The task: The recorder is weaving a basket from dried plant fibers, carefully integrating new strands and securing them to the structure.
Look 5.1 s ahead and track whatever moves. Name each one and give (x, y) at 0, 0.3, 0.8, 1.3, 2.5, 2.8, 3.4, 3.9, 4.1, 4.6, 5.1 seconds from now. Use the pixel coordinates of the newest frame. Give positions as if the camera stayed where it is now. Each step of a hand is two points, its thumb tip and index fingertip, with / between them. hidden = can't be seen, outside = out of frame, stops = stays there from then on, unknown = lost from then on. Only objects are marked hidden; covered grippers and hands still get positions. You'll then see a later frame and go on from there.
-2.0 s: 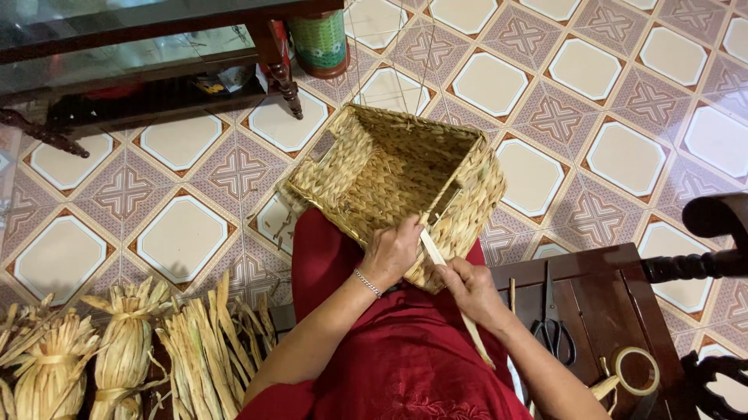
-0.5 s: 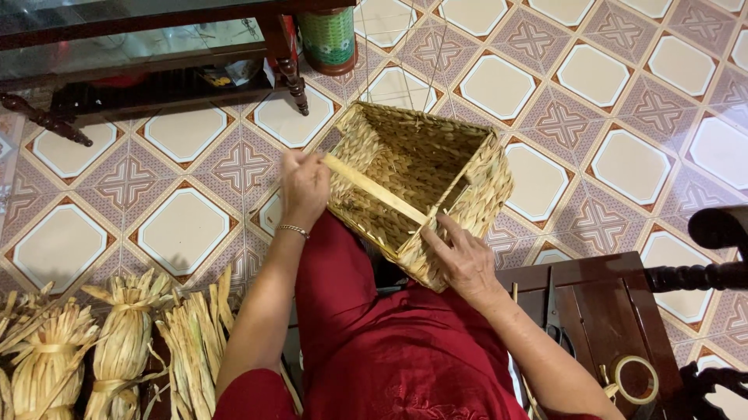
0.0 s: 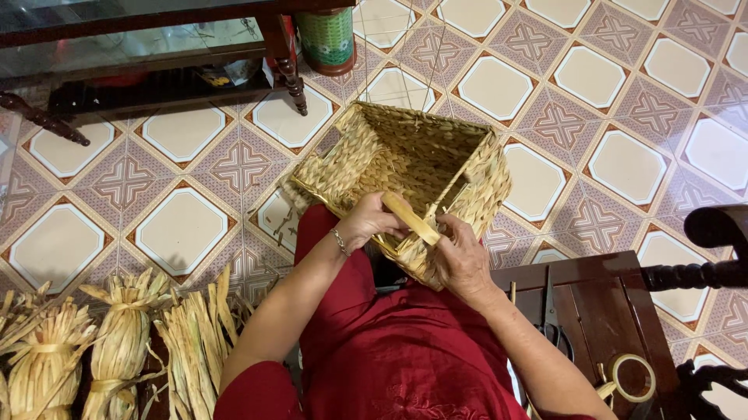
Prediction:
flat dried fiber strip: (403, 210) (404, 209) (411, 210) (411, 213) (449, 296) (446, 293) (449, 299) (376, 247) (350, 193) (356, 201) (389, 218)
left hand: (409, 221)/(409, 208) (411, 221)/(411, 199) (416, 220)/(416, 207) (405, 212)/(408, 207) (412, 241)/(407, 237) (415, 240)/(414, 225) (424, 241)/(418, 236) (377, 212)/(385, 210) (354, 189)/(335, 166) (322, 183)/(331, 173) (393, 223)/(396, 214)
right hand: (434, 246)/(439, 239) (438, 247)/(433, 224) (424, 239)/(429, 225) (436, 238)/(438, 239) (428, 268)/(425, 282) (431, 272)/(430, 281) (450, 262)/(453, 281) (422, 226)/(435, 224) (424, 232)/(433, 223) (413, 260)/(413, 238) (414, 261)/(417, 242)

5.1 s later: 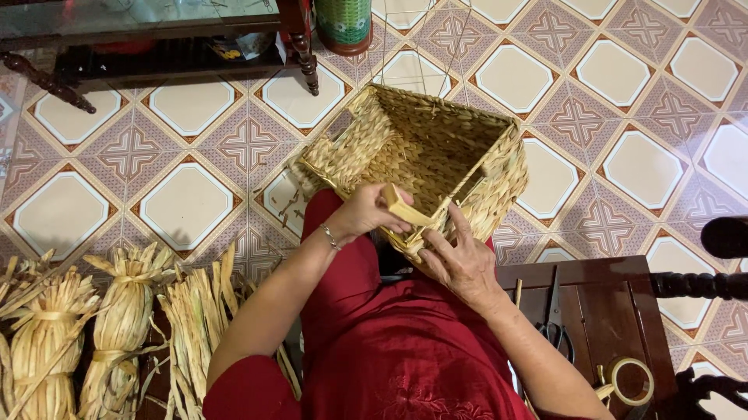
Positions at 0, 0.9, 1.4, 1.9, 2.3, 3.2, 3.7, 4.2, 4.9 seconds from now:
flat dried fiber strip: (402, 207) (421, 210) (416, 212) (441, 279) (438, 278) (426, 299) (361, 194) (372, 196) (397, 213)
left hand: (406, 212)/(409, 203) (425, 235)/(421, 202) (421, 226)/(426, 211) (418, 234)/(425, 222) (420, 238)/(422, 234) (431, 255)/(426, 228) (357, 188)/(300, 157) (341, 177)/(344, 172) (398, 214)/(408, 207)
right hand: (424, 251)/(429, 233) (428, 242)/(440, 229) (426, 241)/(434, 240) (477, 327)/(478, 326) (455, 334)/(458, 311) (413, 292)/(431, 298) (422, 257)/(421, 237) stops

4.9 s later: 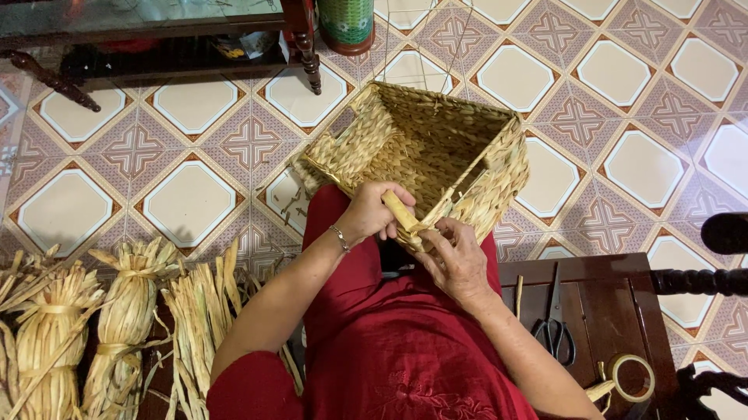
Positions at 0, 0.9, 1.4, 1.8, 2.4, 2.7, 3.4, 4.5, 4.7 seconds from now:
left hand: (400, 211)/(410, 203) (402, 229)/(416, 217) (403, 225)/(421, 207) (409, 228)/(420, 209) (409, 226)/(418, 209) (410, 225)/(418, 206) (415, 219)/(420, 208) (418, 225)/(419, 213) (409, 231)/(419, 214)
right hand: (419, 256)/(425, 233) (418, 257)/(425, 231) (427, 245)/(429, 232) (426, 239)/(428, 238) (427, 235)/(428, 237) (430, 232)/(429, 235) (435, 236)/(430, 238) (429, 242)/(428, 238) (424, 236)/(428, 239)

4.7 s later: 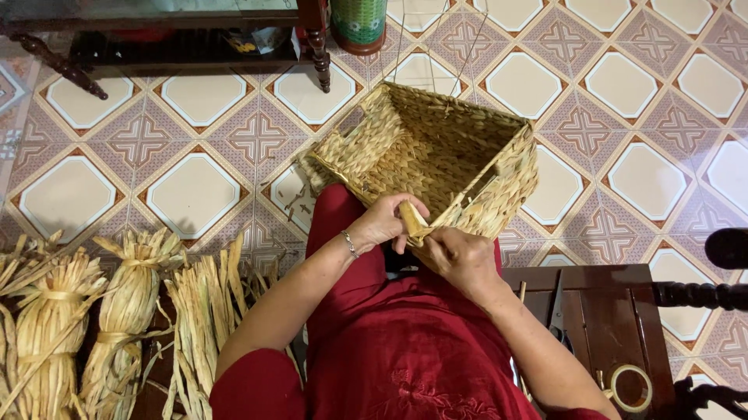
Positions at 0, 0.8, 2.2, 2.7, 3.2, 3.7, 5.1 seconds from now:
woven rectangular basket: (427, 170) (428, 169) (431, 171) (429, 166) (432, 162) (436, 154) (427, 163)
flat dried fiber strip: (413, 218) (412, 218) (456, 288) (443, 289) (394, 228) (399, 177) (464, 126)
left hand: (414, 231)/(425, 215) (420, 227)/(423, 213) (429, 232)/(426, 234) (422, 241)/(421, 231) (394, 221)/(394, 208) (394, 166)/(395, 182) (453, 127)/(458, 126)
right hand: (430, 237)/(434, 241) (435, 237)/(435, 244) (455, 273)/(451, 266) (431, 279)/(447, 291) (433, 273)/(443, 269) (451, 241)/(493, 203) (522, 123)/(528, 105)

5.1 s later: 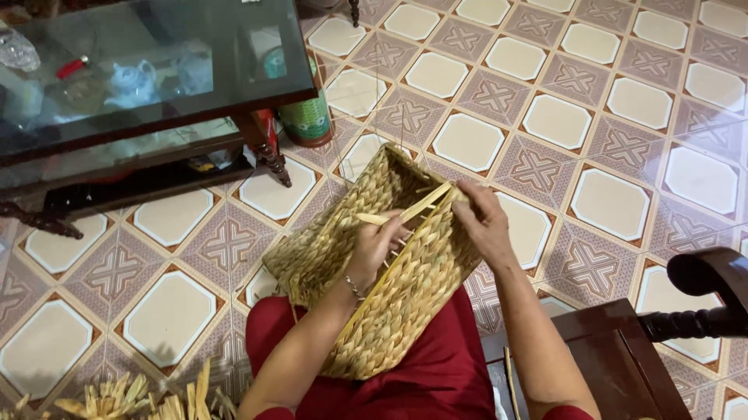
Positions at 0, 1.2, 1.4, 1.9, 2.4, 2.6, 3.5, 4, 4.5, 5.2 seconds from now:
flat dried fiber strip: (406, 215) (418, 178) (422, 182) (423, 189) (425, 188) (428, 188) (430, 189) (434, 185) (447, 211) (509, 248)
left hand: (394, 219)/(401, 213) (418, 184)/(419, 179) (434, 202)/(429, 184) (441, 207)/(441, 191) (439, 204)/(441, 185) (442, 207)/(443, 190) (444, 204)/(448, 190) (444, 201)/(439, 178) (441, 216)/(430, 185) (446, 226)/(450, 211)
right hand: (456, 207)/(458, 186) (453, 211)/(459, 198) (451, 211)/(458, 197) (449, 213)/(455, 199) (449, 215)/(459, 206) (447, 216)/(454, 208) (450, 214)/(456, 206) (451, 209)/(461, 208) (481, 243)/(480, 246) (562, 282)/(567, 290)

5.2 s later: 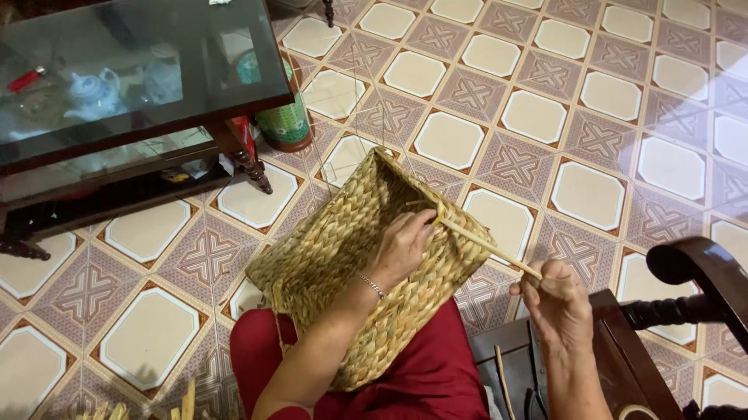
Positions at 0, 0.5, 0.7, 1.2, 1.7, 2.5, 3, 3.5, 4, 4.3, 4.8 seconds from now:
flat dried fiber strip: (492, 249) (466, 248) (461, 256) (412, 178) (404, 186) (410, 201) (416, 201) (421, 202) (426, 206) (437, 253) (436, 254)
left hand: (429, 228)/(433, 213) (440, 217)/(444, 211) (444, 222)/(449, 211) (429, 190)/(431, 194) (403, 194)/(400, 171) (419, 214)/(421, 199) (427, 217)/(423, 198) (428, 213)/(426, 201) (420, 217)/(410, 197) (425, 219)/(419, 208) (432, 237)/(434, 221)
right hand: (544, 281)/(549, 289) (497, 279)/(499, 280) (474, 221)/(463, 199) (439, 228)/(440, 207) (437, 224)/(442, 212) (435, 224)/(442, 210) (435, 224)/(441, 219) (433, 229)/(441, 221) (452, 224)/(456, 230) (457, 296)/(458, 294) (454, 302)/(457, 299)

